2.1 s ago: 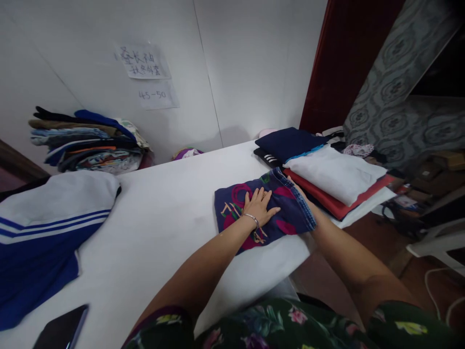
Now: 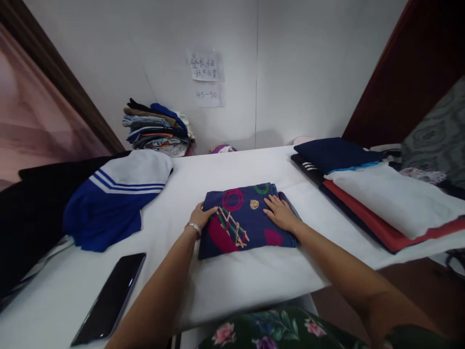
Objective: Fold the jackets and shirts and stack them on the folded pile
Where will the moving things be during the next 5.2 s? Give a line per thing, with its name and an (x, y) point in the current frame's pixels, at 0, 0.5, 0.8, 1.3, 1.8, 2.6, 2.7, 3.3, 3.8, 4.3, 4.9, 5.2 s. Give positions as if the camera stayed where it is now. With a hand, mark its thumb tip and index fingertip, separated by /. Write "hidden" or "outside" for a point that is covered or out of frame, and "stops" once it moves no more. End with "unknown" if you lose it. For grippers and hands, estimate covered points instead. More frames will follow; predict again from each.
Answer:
left hand: (218, 207)/(209, 203) (217, 206)/(206, 201) (216, 207)/(207, 201) (214, 205)/(207, 202) (215, 205)/(209, 201) (226, 225)/(219, 209) (231, 243)/(225, 220) (217, 241)/(224, 230) (208, 249)/(225, 228) (223, 253)/(228, 230) (238, 232)/(236, 213) (239, 232)/(236, 214)
right hand: (263, 210)/(263, 199) (255, 187)/(257, 182) (259, 189)/(265, 193) (264, 192)/(268, 188) (244, 220)/(242, 206) (288, 248)/(279, 232) (285, 245)/(275, 229) (287, 234)/(273, 222) (294, 228)/(275, 221) (294, 238)/(278, 225) (232, 250)/(229, 219) (263, 235)/(261, 213)

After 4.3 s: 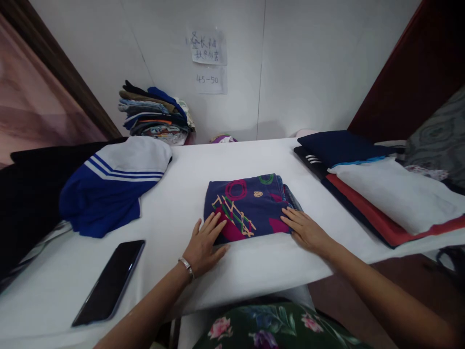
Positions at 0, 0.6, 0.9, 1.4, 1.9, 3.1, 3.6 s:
left hand: (223, 243)/(228, 220) (238, 223)/(237, 204) stops
right hand: (295, 230)/(279, 217) (232, 240)/(229, 209) (263, 227)/(262, 205) (276, 191)/(277, 184) (277, 193)/(277, 186) (256, 171)/(264, 181) (254, 179)/(256, 173)

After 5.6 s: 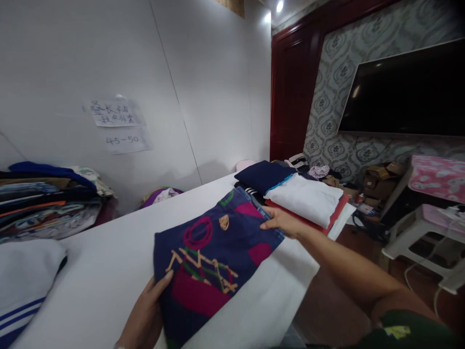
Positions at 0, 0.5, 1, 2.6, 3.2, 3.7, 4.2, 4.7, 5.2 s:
navy patterned shirt with denim trim: (214, 254) (298, 174) (264, 153) (252, 164) (194, 211) stops
blue and white track jacket: (25, 289) (25, 289) (25, 289) (25, 289) (25, 289) (25, 289) outside (66, 327) (152, 324)
left hand: (177, 270)/(176, 257) (253, 201)/(251, 198) (250, 171)/(248, 174) unknown
right hand: (262, 229)/(252, 216) (314, 179)/(306, 169) (288, 149)/(292, 141) (272, 188)/(262, 178) (260, 217)/(252, 208) (243, 276)/(233, 273) unknown

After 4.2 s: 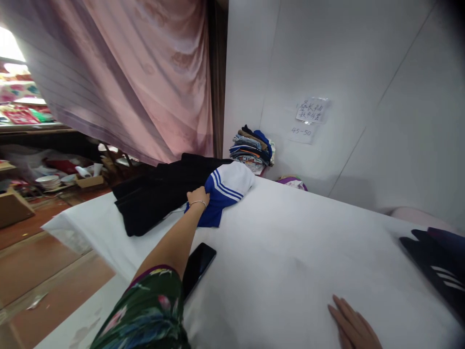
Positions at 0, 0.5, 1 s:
blue and white track jacket: (222, 190) (265, 219) (292, 267)
left hand: (209, 193)/(205, 191) (301, 247)/(301, 242) outside

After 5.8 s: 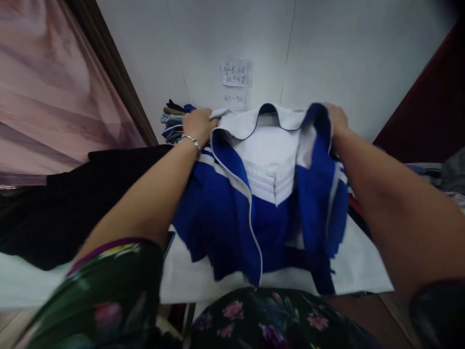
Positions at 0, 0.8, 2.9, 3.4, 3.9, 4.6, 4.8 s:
blue and white track jacket: (263, 199) (261, 213) (258, 217) stops
left hand: (219, 121)/(210, 124) (247, 207)/(247, 204) (254, 206)/(255, 198) (242, 180)/(238, 178) (257, 167)/(257, 168) (253, 177)/(252, 173) (256, 188)/(258, 183)
right hand: (326, 109)/(327, 119) (290, 206)/(290, 197) (262, 170)/(265, 164) (263, 167)/(267, 162) (269, 161)/(270, 156) (254, 178)/(253, 174) (256, 185)/(254, 182)

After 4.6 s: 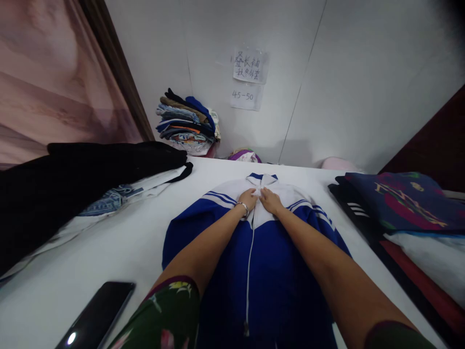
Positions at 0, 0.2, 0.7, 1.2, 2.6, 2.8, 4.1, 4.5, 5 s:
blue and white track jacket: (256, 247) (258, 254) (262, 250) (262, 251) (266, 265) (267, 270) (266, 262) (267, 254) (262, 257)
left hand: (259, 196)/(258, 190) (263, 214)/(265, 207) (253, 268)/(256, 252) (270, 304)/(269, 284) (219, 259)/(218, 262) (207, 248)/(216, 267) (210, 238)/(203, 248) (220, 214)/(207, 204) (232, 219)/(229, 204)
right hand: (260, 197)/(259, 190) (263, 207)/(260, 202) (300, 289)/(293, 267) (326, 292)/(322, 264) (275, 325)/(269, 289) (275, 325)/(268, 289) (274, 325)/(267, 289) (274, 327)/(268, 289) (272, 329)/(266, 289)

